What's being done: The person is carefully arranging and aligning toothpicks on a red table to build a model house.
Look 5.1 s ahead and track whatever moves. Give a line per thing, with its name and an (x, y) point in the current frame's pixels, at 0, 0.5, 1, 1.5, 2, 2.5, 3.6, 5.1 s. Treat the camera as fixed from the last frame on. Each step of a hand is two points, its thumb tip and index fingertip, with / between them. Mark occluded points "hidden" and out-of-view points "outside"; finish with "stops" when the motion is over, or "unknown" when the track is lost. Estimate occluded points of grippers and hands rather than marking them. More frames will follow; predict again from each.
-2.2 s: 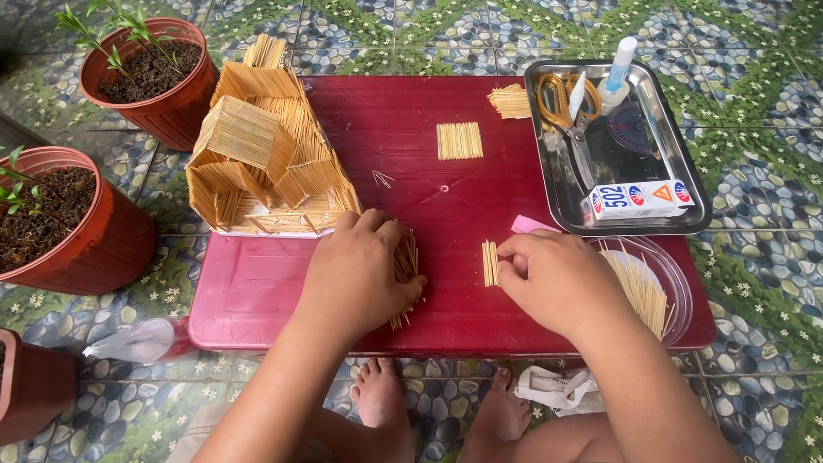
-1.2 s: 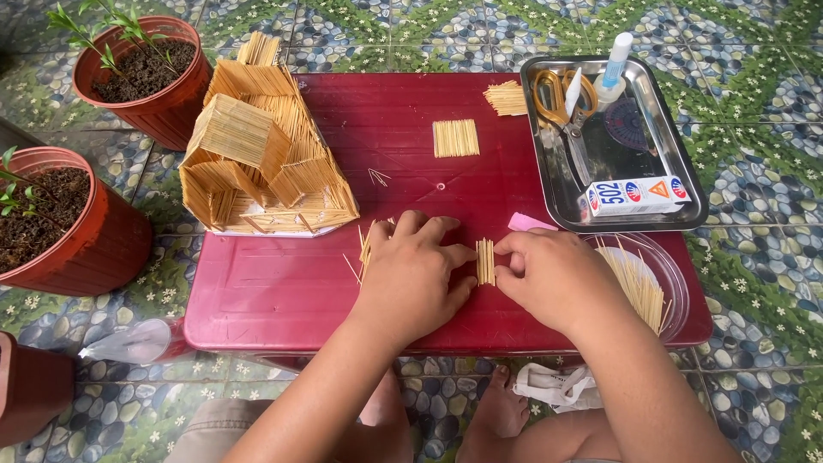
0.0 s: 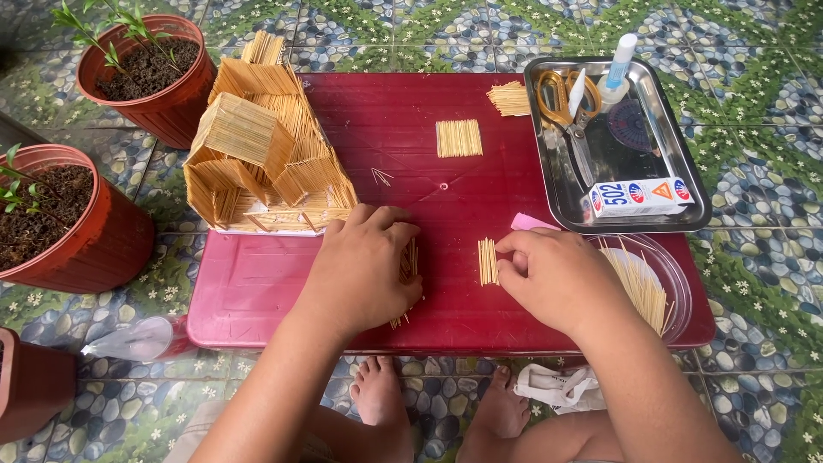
single toothpick: hidden hidden (435, 274) (434, 277) (441, 280) (470, 265) (480, 261) hidden
left hand: (416, 281)/(410, 236) (416, 289)/(411, 244) (418, 289)/(409, 263) (416, 298)/(420, 265) (428, 306)/(429, 262) (462, 284)/(458, 254) (469, 283)/(468, 250) (410, 284)/(407, 236)

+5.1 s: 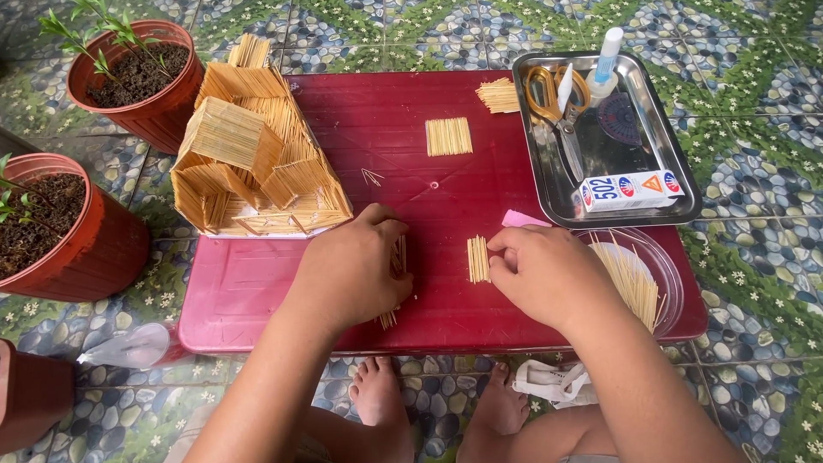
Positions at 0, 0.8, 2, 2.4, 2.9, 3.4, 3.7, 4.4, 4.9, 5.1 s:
single toothpick: hidden (453, 245) (439, 232) (450, 250) (457, 260) (461, 256) (463, 257) hidden hidden hidden
left hand: (402, 284)/(398, 235) (448, 281)/(440, 217) (446, 241)/(446, 252) (453, 265)/(436, 263) (447, 287)/(444, 267) (451, 285)/(453, 268) (452, 284)/(452, 263) (455, 287)/(457, 267) stops
right hand: (501, 264)/(496, 257) (474, 262)/(459, 256) (457, 268)/(452, 272) (496, 237)/(486, 242) (504, 258)/(502, 262) (502, 260)/(500, 263) (500, 264)/(497, 264) (497, 275)/(497, 267) stops

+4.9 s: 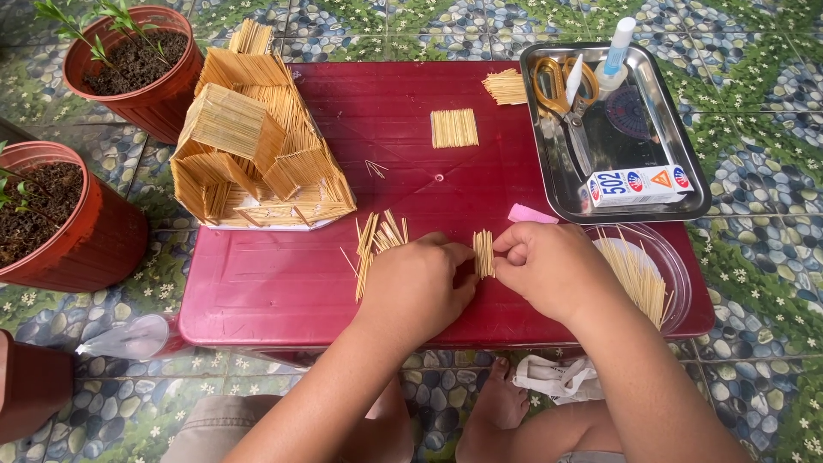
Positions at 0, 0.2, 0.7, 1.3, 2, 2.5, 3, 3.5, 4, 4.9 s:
single toothpick: hidden hidden hidden hidden (405, 235) (438, 258) (470, 254) (474, 251) hidden hidden
left hand: (463, 282)/(465, 262) (464, 281)/(463, 262) (465, 281)/(463, 261) (453, 270)/(450, 245) (411, 260)/(381, 222) (430, 279)/(425, 237) (455, 274)/(456, 250) (461, 266)/(463, 248) (393, 262)/(379, 231) (424, 272)/(420, 254)
right hand: (500, 269)/(502, 260) (500, 269)/(501, 260) (497, 265)/(500, 256) (497, 255)/(500, 246) (500, 249)/(500, 244) (501, 253)/(502, 247) stops

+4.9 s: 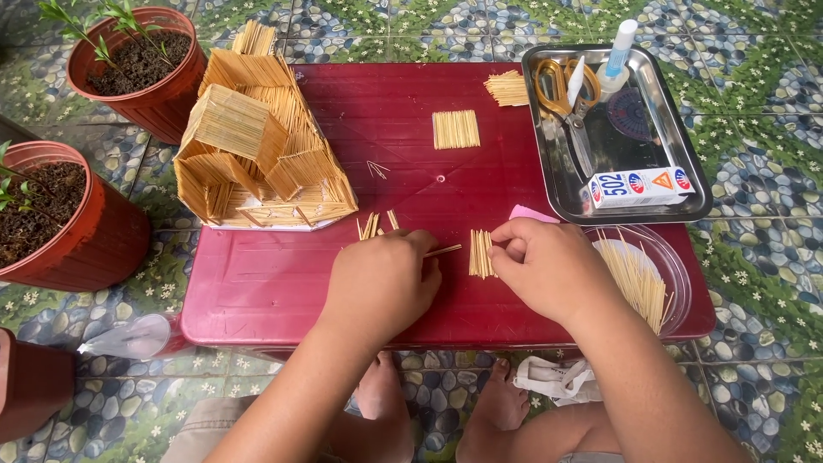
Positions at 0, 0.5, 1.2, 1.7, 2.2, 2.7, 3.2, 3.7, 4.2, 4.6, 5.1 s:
single toothpick: (442, 251) (444, 258) (470, 253) hidden hidden hidden hidden hidden hidden hidden hidden
single toothpick: hidden hidden hidden hidden (420, 240) (452, 255) (464, 254) hidden hidden hidden hidden
small bunch of toothpicks: hidden hidden hidden hidden hidden hidden hidden hidden (396, 253) (398, 251) (451, 254)
left hand: (424, 273)/(420, 255) (422, 274)/(424, 262) (458, 278)/(460, 263) (394, 252)/(384, 236) (418, 262)/(399, 237) (445, 277)/(441, 234) (452, 273)/(451, 239) (400, 262)/(397, 232) (403, 284)/(363, 240) (406, 278)/(364, 233) (443, 282)/(430, 224)

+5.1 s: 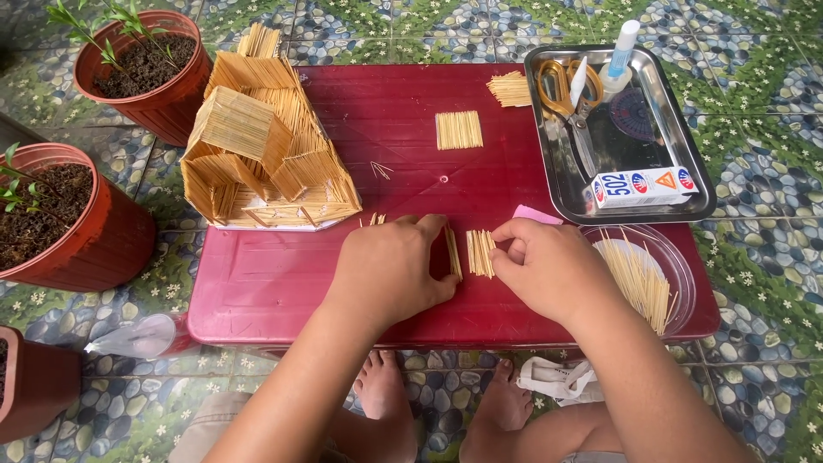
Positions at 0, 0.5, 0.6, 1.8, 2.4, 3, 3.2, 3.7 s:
single toothpick: hidden hidden hidden hidden hidden (408, 252) (418, 261) (462, 253)
left hand: (445, 282)/(432, 224) (459, 287)/(444, 220) (457, 287)/(445, 223) (457, 283)/(460, 234) (397, 260)/(386, 230) (409, 277)/(385, 238) (419, 289)/(396, 246) (447, 281)/(442, 247)

